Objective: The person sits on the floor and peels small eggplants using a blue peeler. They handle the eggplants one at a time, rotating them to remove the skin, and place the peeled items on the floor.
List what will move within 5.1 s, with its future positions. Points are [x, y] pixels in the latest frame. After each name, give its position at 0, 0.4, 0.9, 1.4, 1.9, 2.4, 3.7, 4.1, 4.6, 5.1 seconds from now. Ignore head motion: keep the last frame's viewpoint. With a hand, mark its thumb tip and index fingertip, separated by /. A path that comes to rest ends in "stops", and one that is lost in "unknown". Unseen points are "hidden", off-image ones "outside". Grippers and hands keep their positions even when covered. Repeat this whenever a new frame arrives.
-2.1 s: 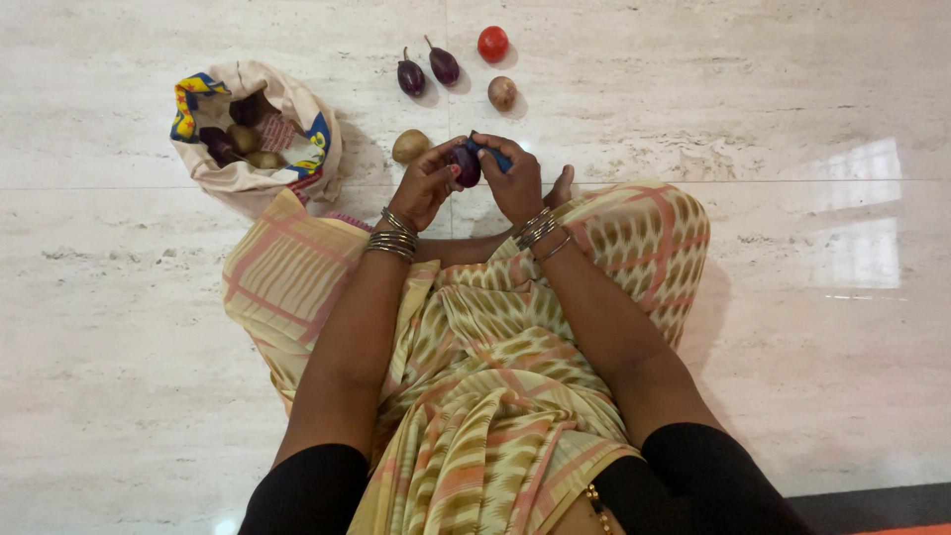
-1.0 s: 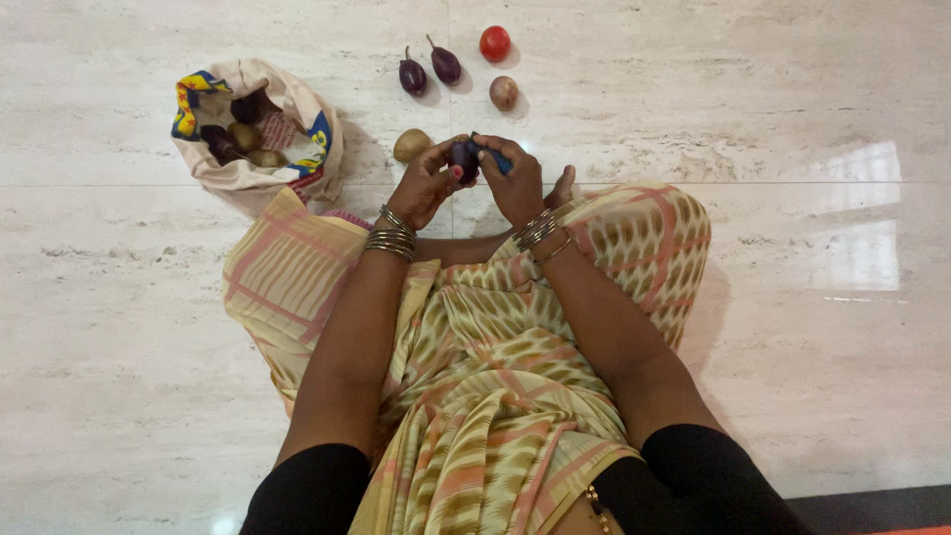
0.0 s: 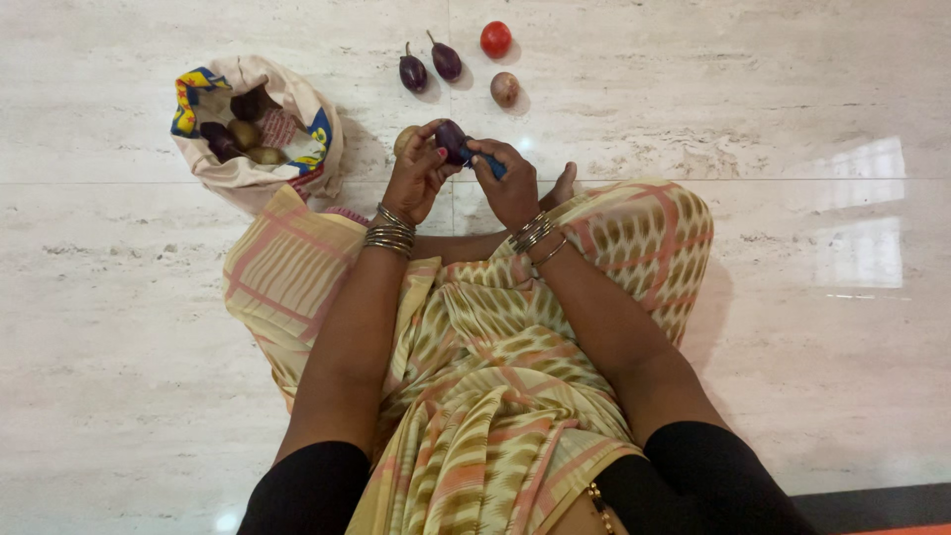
small dark purple eggplant: [452, 141] [467, 158] [442, 136] [459, 152] [460, 156] [441, 139] [442, 138] [460, 157] [454, 147] [442, 142]
left hand: [445, 148]/[443, 120] [466, 166]/[467, 137] [443, 148]/[434, 115] [455, 166]/[456, 127] [459, 165]/[459, 130] [442, 149]/[429, 118] [441, 148]/[432, 114] [461, 170]/[459, 130] [450, 160]/[447, 120] [449, 153]/[439, 118]

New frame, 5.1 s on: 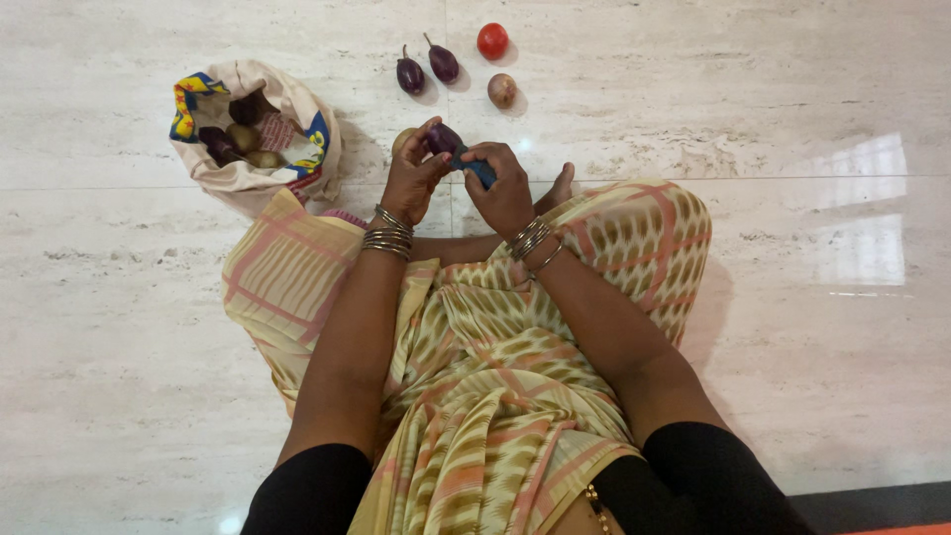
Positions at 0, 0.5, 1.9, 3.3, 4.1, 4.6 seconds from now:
small dark purple eggplant: [443, 143] [463, 162] [467, 163] [393, 57] [433, 36] [433, 36]
blue peeler: [475, 166] [488, 159] [495, 154] [456, 187] [489, 164] [503, 146]
left hand: [450, 154]/[440, 119] [466, 175]/[466, 140] [465, 174]/[465, 139] [409, 70]/[385, 40] [335, 66]/[345, 76] [275, 109]/[250, 98]
right hand: [467, 173]/[469, 157] [481, 161]/[485, 147] [485, 156]/[488, 149] [447, 187]/[449, 176] [478, 164]/[480, 157] [495, 146]/[498, 137]

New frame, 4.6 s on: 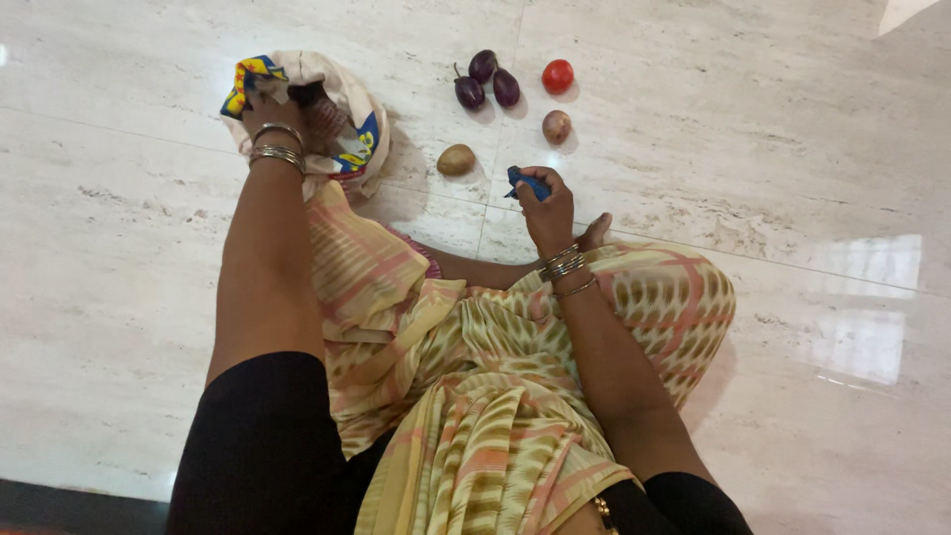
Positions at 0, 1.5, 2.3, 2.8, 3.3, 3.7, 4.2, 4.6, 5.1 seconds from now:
plump purple eggplant with stem: hidden [487, 173] [499, 198] [502, 202] [500, 197] [507, 204] [494, 188] [507, 206] [503, 197]
blue peeler: [528, 184] [525, 182] [506, 196] [512, 194] [500, 206] [523, 186] [493, 209] [509, 196] [514, 196]
left hand: [306, 114]/[284, 99] [439, 134]/[466, 137] [468, 164]/[487, 172] [473, 165]/[493, 168] [461, 161]/[487, 163] [473, 169]/[496, 168] [458, 160]/[479, 153] [478, 170]/[497, 166] [468, 162]/[488, 157]
right hand: [520, 183]/[523, 175] [518, 187]/[521, 169] [503, 205]/[499, 190] [508, 203]/[507, 185] [494, 218]/[489, 203] [517, 193]/[519, 175] [489, 219]/[485, 205] [509, 201]/[506, 186] [508, 201]/[509, 184]

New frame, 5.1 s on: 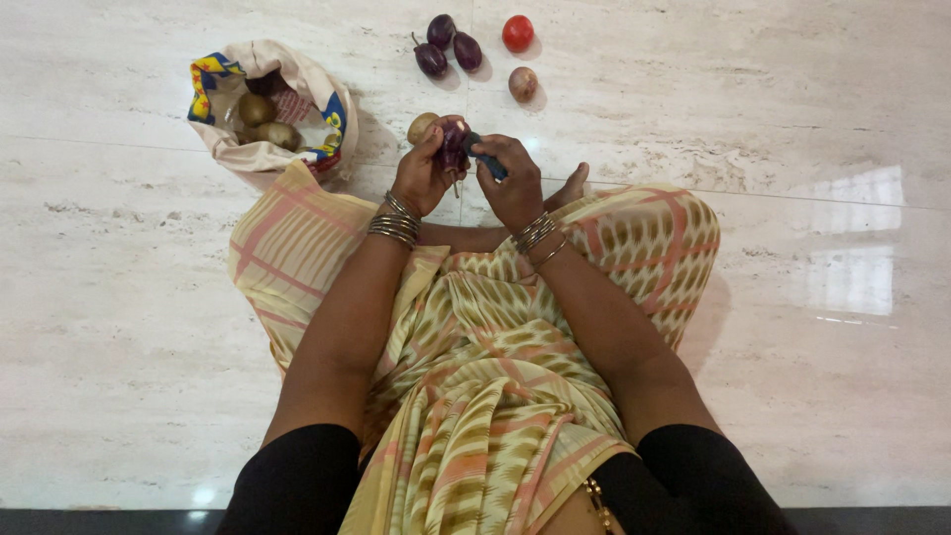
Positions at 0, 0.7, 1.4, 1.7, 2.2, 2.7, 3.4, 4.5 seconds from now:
plump purple eggplant with stem: [452, 144] [456, 153] [448, 141] [455, 139] [471, 147] [456, 128] [470, 150] [462, 144]
blue peeler: [486, 158] [477, 167] [479, 165] [482, 165] [504, 148] [487, 159] [506, 144] [489, 153]
left hand: [437, 125]/[458, 120] [449, 138]/[463, 132] [440, 131]/[444, 111] [453, 138]/[453, 113] [464, 158]/[466, 118] [451, 148]/[443, 103] [466, 170]/[467, 121] [467, 165]/[462, 113]
right hand: [481, 164]/[479, 145] [471, 177]/[468, 159] [476, 173]/[473, 153] [477, 170]/[473, 151] [498, 150]/[499, 132] [480, 166]/[480, 147] [498, 146]/[502, 130] [485, 160]/[485, 140]

